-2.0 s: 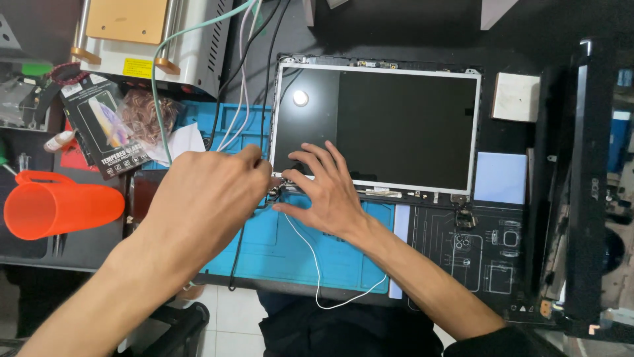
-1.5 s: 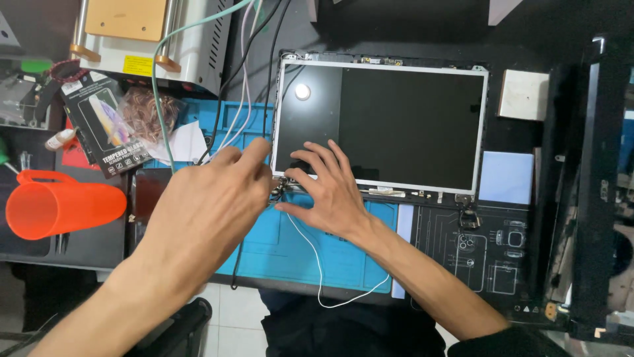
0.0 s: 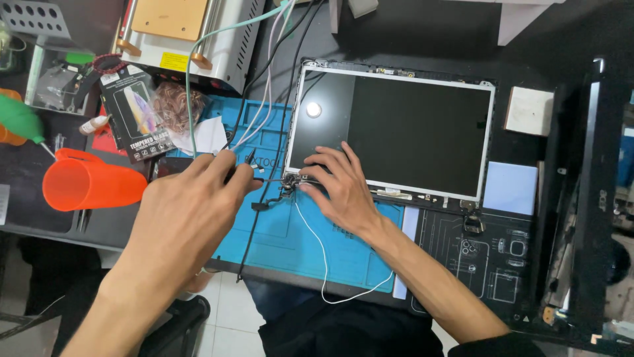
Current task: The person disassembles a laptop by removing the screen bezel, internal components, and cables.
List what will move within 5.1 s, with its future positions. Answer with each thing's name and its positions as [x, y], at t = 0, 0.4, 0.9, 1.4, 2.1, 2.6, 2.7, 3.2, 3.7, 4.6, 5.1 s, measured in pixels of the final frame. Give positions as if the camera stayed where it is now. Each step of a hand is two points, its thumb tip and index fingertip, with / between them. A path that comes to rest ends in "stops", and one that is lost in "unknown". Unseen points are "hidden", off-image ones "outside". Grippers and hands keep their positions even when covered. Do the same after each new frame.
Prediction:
black-handled precision screwdriver: [263, 180] [254, 198] [253, 195] [247, 177] [251, 173] hidden hidden hidden hidden [256, 183] [244, 203]
left hand: [242, 196]/[233, 183] [234, 214]/[230, 202] [245, 203]/[231, 197] [232, 186]/[225, 177] [220, 184]/[224, 172] [244, 189]/[249, 176] [249, 187]/[249, 179] [247, 193]/[253, 174] [255, 197]/[256, 181] [232, 203]/[236, 184] [226, 212]/[218, 207]

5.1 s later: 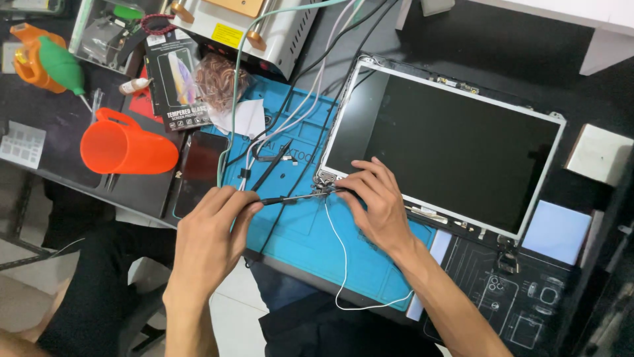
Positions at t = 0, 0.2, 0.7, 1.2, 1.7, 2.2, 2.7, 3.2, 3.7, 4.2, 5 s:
black-handled precision screwdriver: [279, 199] [279, 201] [285, 208] [261, 202] [274, 204] [274, 205] [274, 201] [274, 196] [272, 196] [272, 195] [279, 185]
left hand: [261, 206]/[254, 199] [256, 207]/[253, 202] [263, 214]/[261, 210] [243, 219]/[245, 218] [256, 220]/[258, 220] [258, 219]/[259, 218] [259, 216]/[261, 216] [258, 213]/[261, 213] [256, 214]/[259, 213] [257, 212]/[258, 211] [257, 200]/[256, 199]
right hand: [339, 195]/[339, 183] [343, 197]/[339, 187] [340, 207]/[340, 178] [327, 204]/[331, 177] [328, 204]/[333, 176] [329, 206]/[335, 184] [328, 205]/[336, 179] [326, 203]/[338, 179] [332, 206]/[338, 180] [329, 206]/[334, 181] [323, 209]/[335, 177]

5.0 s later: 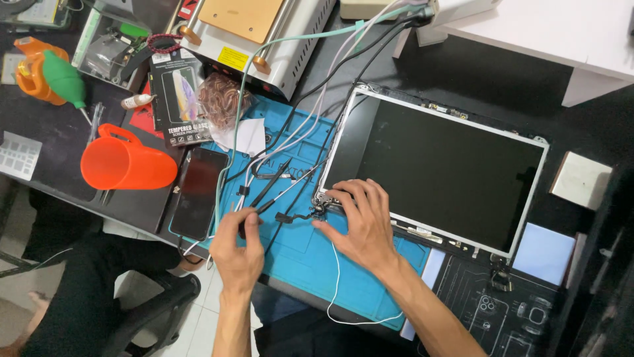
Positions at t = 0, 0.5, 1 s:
black-handled precision screwdriver: [274, 199] [338, 80] [367, 79]
left hand: [252, 214]/[251, 213] [319, 78]/[315, 71] [348, 68]/[349, 65]

